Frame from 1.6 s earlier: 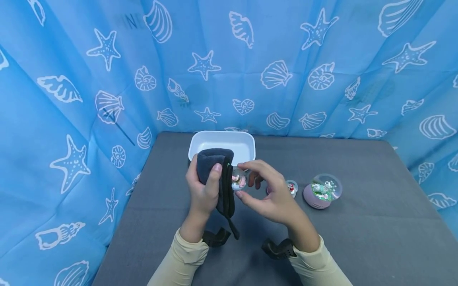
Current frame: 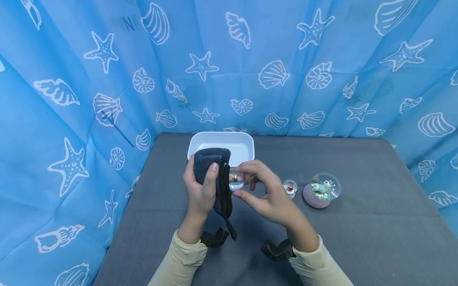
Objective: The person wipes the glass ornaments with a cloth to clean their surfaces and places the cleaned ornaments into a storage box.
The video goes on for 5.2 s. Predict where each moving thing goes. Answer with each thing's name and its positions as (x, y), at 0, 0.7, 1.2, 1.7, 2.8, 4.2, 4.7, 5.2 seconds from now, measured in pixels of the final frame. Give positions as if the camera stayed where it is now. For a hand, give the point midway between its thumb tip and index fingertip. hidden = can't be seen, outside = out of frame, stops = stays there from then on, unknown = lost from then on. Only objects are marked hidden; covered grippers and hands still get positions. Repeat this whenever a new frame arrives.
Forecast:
dark gray folded cloth: (215, 175) (214, 175) (215, 176) (216, 175) (215, 175) (213, 174) (205, 173) (194, 173)
small snow globe with pink base: (234, 179) (234, 179) (235, 180) (235, 180) (239, 179) (246, 170) (246, 167) (244, 157)
left hand: (220, 162) (218, 163) (219, 163) (219, 163) (217, 163) (209, 161) (200, 160) (191, 158)
right hand: (241, 183) (240, 181) (239, 182) (240, 182) (246, 181) (256, 172) (255, 170) (253, 158)

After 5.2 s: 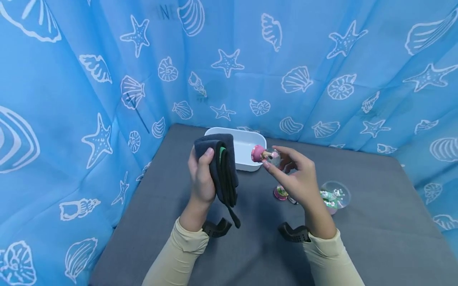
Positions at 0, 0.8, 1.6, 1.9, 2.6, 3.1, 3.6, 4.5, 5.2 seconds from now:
small snow globe with pink base: (265, 156) (261, 148) (254, 149) (254, 150) (250, 150) stops
right hand: (274, 158) (264, 147) (257, 148) (258, 147) (253, 149) (252, 150) (251, 151) (253, 151) (266, 152)

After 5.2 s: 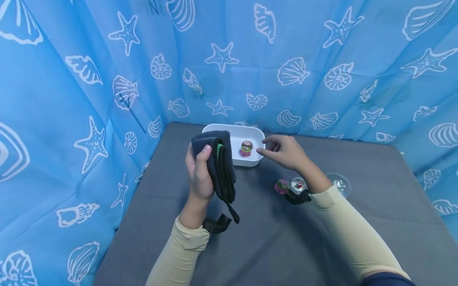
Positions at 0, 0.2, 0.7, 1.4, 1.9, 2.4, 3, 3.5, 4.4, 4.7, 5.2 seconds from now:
dark gray folded cloth: (218, 162) (217, 162) (218, 162) (220, 163) (221, 163) (220, 164) (220, 163) (221, 164) (225, 164) stops
left hand: (214, 147) (213, 148) (214, 148) (217, 148) (218, 148) (218, 148) (218, 148) (219, 148) (222, 149) stops
right hand: (264, 147) (271, 156) (281, 176) (288, 183) (289, 184) (289, 184) (288, 186) (286, 186) stops

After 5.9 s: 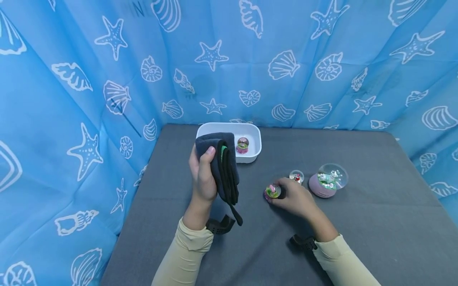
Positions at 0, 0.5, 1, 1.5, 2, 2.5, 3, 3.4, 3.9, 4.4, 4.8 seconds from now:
dark gray folded cloth: (221, 164) (226, 166) (229, 168) (229, 167) (233, 169) (238, 169) stops
small snow globe with pink base and green interior: (273, 192) (271, 188) (274, 173) (272, 170) (273, 166) (263, 167) (260, 171) (259, 173) (256, 171) stops
left hand: (219, 149) (225, 150) (230, 150) (231, 149) (236, 151) (242, 152) (246, 154) (249, 153) (246, 153) stops
right hand: (277, 193) (276, 191) (279, 178) (280, 173) (282, 170) (273, 170) (266, 173) stops

